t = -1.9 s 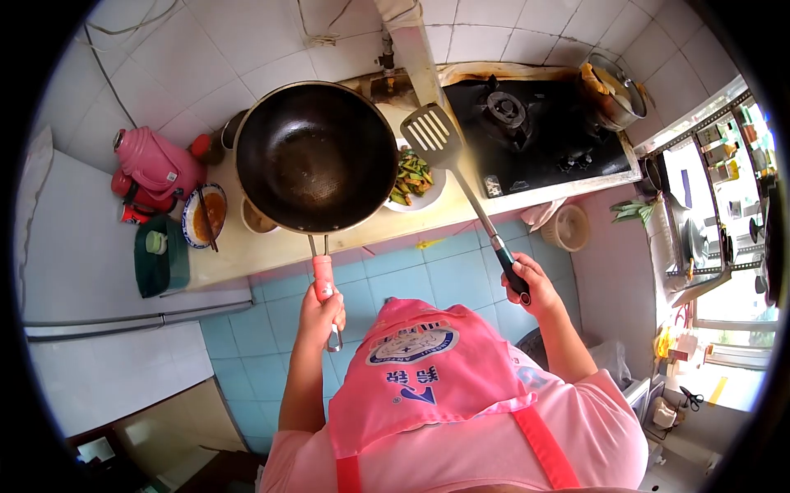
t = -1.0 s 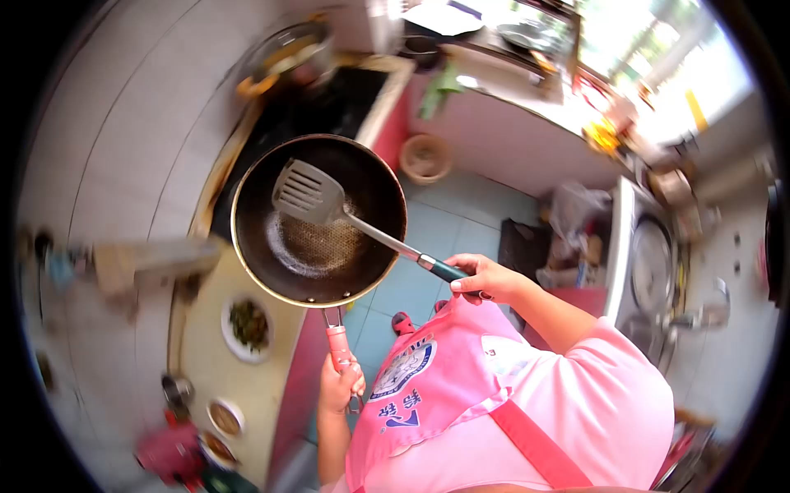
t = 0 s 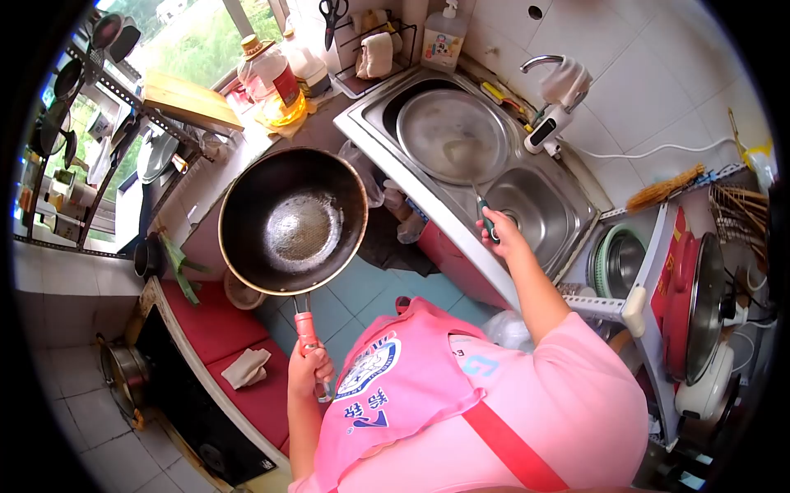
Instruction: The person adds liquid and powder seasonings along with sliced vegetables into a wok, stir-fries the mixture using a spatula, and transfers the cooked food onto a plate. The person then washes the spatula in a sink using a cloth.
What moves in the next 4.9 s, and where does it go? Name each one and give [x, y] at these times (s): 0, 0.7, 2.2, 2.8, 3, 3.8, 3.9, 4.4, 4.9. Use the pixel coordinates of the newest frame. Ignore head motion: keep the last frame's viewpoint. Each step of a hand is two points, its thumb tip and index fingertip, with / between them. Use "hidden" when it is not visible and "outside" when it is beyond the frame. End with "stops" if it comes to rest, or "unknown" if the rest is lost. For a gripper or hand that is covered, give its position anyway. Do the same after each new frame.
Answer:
black wok with pink handle: [294, 222] [197, 254] [122, 217] stops
left hand: [322, 351]/[317, 346] [235, 348]/[235, 344] [125, 240]/[127, 245] [189, 333]/[190, 331] [227, 385]/[229, 382] outside outside outside outside
right hand: [485, 208]/[486, 215] [469, 171]/[475, 160] [272, 265]/[276, 252] [224, 285]/[222, 274] [240, 305]/[237, 297] [324, 484]/[319, 481] outside/[316, 491] outside outside

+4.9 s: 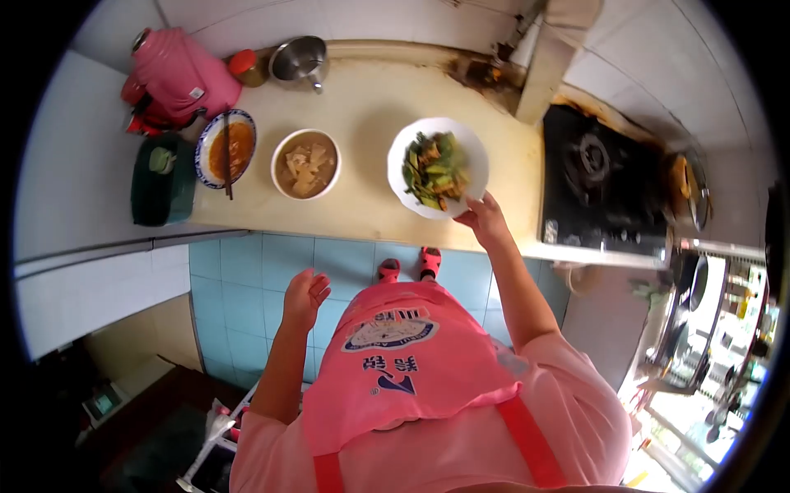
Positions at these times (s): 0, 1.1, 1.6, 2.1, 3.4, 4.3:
slotted metal spatula with green handle: [506, 484] [506, 484] [506, 484] [506, 484] [533, 468] [553, 466]
white plate of stir-fried vegetables: [437, 168] [365, 112] hidden hidden hidden hidden
white dishcloth: outside outside outside outside outside [514, 480]
left hand: [307, 274]/[312, 270] [320, 274]/[326, 271] [426, 266]/[433, 266] [550, 399]/[548, 398] [551, 482]/[545, 482] [569, 479]/[569, 476]
right hand: [469, 197]/[463, 187] [427, 180]/[431, 191] [484, 334]/[484, 333] [528, 439]/[525, 437] outside outside

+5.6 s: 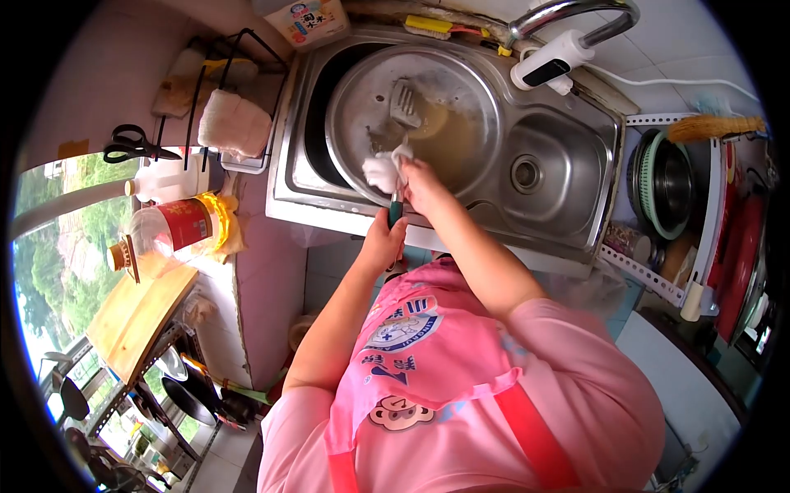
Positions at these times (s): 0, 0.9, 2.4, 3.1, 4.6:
slotted metal spatula with green handle: [397, 182] [402, 193] [404, 195] [412, 197] [403, 192]
white dishcloth: [385, 169] [449, 99] [400, 197] [421, 160] [430, 135]
left hand: [405, 217]/[400, 221] [386, 256]/[383, 259] [394, 243]/[385, 244] [368, 238]/[360, 231] [376, 229]/[380, 243]
right hand: [399, 157]/[390, 161] [451, 108]/[453, 96] [401, 203]/[391, 200] [434, 162]/[429, 162] [461, 132]/[455, 132]

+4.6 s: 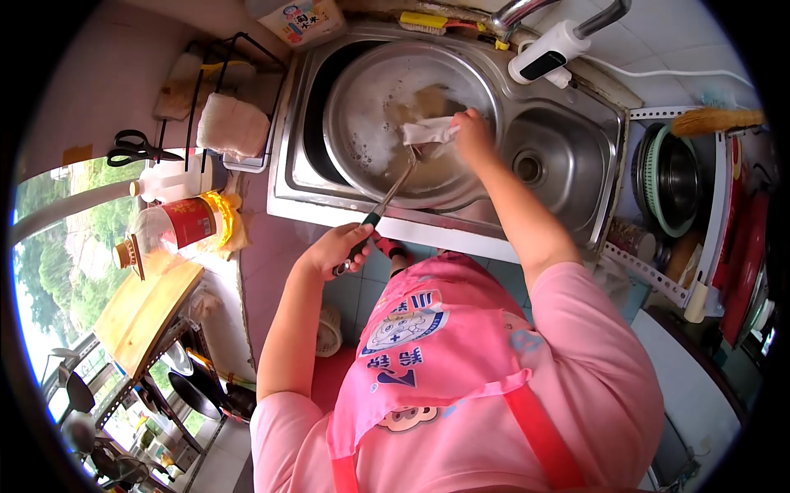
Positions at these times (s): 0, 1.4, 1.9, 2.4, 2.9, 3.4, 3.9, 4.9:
slotted metal spatula with green handle: [394, 189] [394, 187] [399, 188] [398, 186] [373, 189] [396, 191] stops
white dishcloth: [430, 131] [426, 109] [439, 120] [441, 115] [441, 119] [429, 117] [441, 122] [421, 137]
left hand: [370, 226]/[375, 239] [373, 260]/[375, 261] [384, 260]/[381, 261] [381, 261]/[380, 261] [364, 257]/[368, 258] [378, 263]/[379, 263] [378, 272]/[377, 268] [383, 251]/[373, 243]
right hand: [458, 127]/[453, 128] [420, 118]/[426, 100] [437, 102]/[435, 102] [444, 94]/[439, 98] [437, 116]/[436, 109] [427, 106]/[423, 105] [444, 110]/[435, 104] [426, 148]/[420, 136]

